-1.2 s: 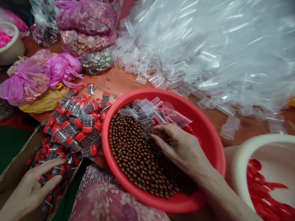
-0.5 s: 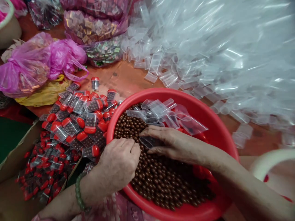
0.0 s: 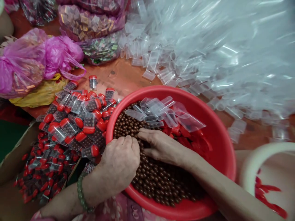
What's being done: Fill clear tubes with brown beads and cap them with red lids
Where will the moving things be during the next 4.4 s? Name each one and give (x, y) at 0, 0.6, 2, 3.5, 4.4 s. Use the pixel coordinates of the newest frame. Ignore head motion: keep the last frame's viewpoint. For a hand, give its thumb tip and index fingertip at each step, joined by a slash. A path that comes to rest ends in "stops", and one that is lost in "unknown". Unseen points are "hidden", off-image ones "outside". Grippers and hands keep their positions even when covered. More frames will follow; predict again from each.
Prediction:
clear plastic tube: (152, 145) (158, 152) (163, 153) (152, 154) (157, 160)
red lid: hidden hidden (206, 156) (169, 162) hidden
left hand: (129, 152)/(134, 144) (152, 159)/(162, 135) (180, 166)/(172, 158) (167, 163)/(163, 155) (171, 171)/(171, 167)
right hand: (146, 147)/(139, 146) (162, 170)/(147, 151) (207, 176)/(201, 164) (168, 166)/(170, 145) unknown

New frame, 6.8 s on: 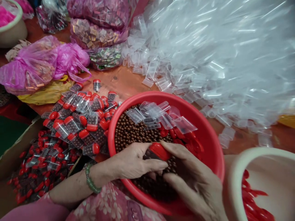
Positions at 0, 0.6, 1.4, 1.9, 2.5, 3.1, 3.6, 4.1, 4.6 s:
clear plastic tube: (153, 160) (151, 158) (160, 175) hidden hidden hidden hidden hidden hidden
red lid: (159, 151) (156, 150) (159, 163) hidden hidden hidden hidden hidden hidden
clear plastic tube: hidden hidden hidden hidden (160, 131) (154, 151) (154, 145) (153, 147) (153, 158)
left hand: (180, 168)/(162, 166) (172, 166)/(162, 165) (148, 155)/(157, 160) unknown
right hand: (158, 167)/(159, 145) (144, 172)/(159, 142) (147, 172)/(160, 154) (173, 131)/(172, 128) (168, 135)/(163, 122) (152, 156)/(149, 152) (155, 147)/(153, 139) (147, 153)/(150, 152) (146, 147)/(145, 151)

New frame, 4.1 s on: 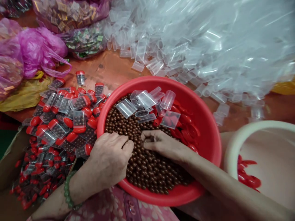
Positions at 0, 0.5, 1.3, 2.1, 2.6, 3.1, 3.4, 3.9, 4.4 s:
clear plastic tube: (147, 140) (147, 153) (150, 154) (144, 144) (141, 146) (135, 140) (134, 139) (139, 144) (142, 150)
red lid: hidden hidden hidden hidden (175, 145) (152, 153) (163, 163) (157, 166) (167, 157)
left hand: (129, 152)/(132, 146) (134, 153)/(145, 143) (149, 154)/(162, 150) (157, 155)/(152, 146) (167, 168)/(154, 142) (159, 148)/(145, 140) (158, 145)/(144, 138) (166, 153)/(151, 148) (160, 159)/(159, 155)
right hand: (141, 148)/(144, 146) (139, 143)/(139, 147) (185, 128)/(178, 128) (177, 151)/(175, 151) (181, 157)/(175, 146) (157, 156)/(148, 158) (171, 178)/(165, 163) (153, 169)/(156, 164) (158, 160)/(166, 152)

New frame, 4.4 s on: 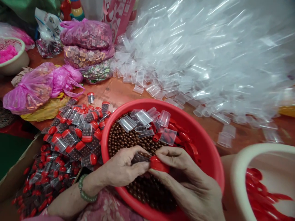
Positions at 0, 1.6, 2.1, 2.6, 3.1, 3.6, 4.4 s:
clear plastic tube: (141, 159) (145, 165) (145, 168) (147, 168) (145, 169) (144, 166) (142, 164)
red lid: (159, 165) (171, 172) (160, 169) (157, 165) (153, 160) (153, 162) (147, 159)
left hand: (155, 167)/(156, 165) (156, 177)/(161, 174) (154, 176)/(158, 178) (154, 175)/(160, 175) (154, 179)/(161, 178) (157, 180)/(151, 177) (154, 179)/(150, 176)
right hand: (153, 168)/(158, 159) (176, 183)/(174, 174) (167, 179)/(159, 175) unknown

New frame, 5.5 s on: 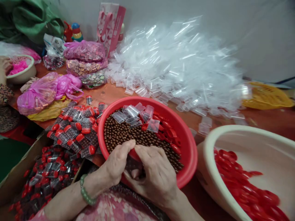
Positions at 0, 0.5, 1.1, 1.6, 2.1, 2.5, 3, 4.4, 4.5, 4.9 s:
clear plastic tube: (153, 126) (154, 125) (150, 133) (141, 144) (131, 146) (131, 148) (129, 146) (130, 143) (132, 142) (129, 142)
red lid: hidden hidden hidden hidden hidden hidden (163, 134) (132, 135) (140, 138) (133, 134)
right hand: (128, 164)/(133, 148) (148, 133)/(145, 123) (148, 135)/(149, 133) (134, 147)/(136, 148) (142, 140)/(137, 143) (152, 142)/(146, 139) (165, 137)/(162, 135) (135, 139)/(128, 135) (143, 143)/(135, 139) (137, 138)/(130, 134)

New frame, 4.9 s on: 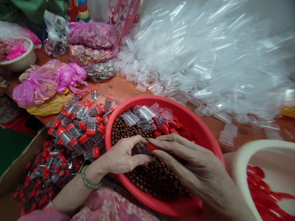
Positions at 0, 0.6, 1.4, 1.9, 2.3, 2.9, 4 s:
clear plastic tube: (141, 149) (151, 153) (145, 148) (141, 145) (141, 146) (141, 146) (147, 158)
red lid: (153, 147) (177, 147) (160, 162) (168, 167) (161, 157) (158, 146) (152, 138)
left hand: (156, 162)/(153, 154) (173, 173)/(167, 162) (163, 160)/(157, 150) (157, 153)/(153, 147) (159, 156)/(155, 151) (160, 158)/(161, 154) (147, 165)/(168, 162)
right hand: (157, 153)/(148, 147) (178, 155)/(175, 140) (164, 167)/(162, 157) (166, 180)/(160, 160) (160, 165)/(157, 155) (156, 150)/(153, 142) (155, 139)/(148, 135)

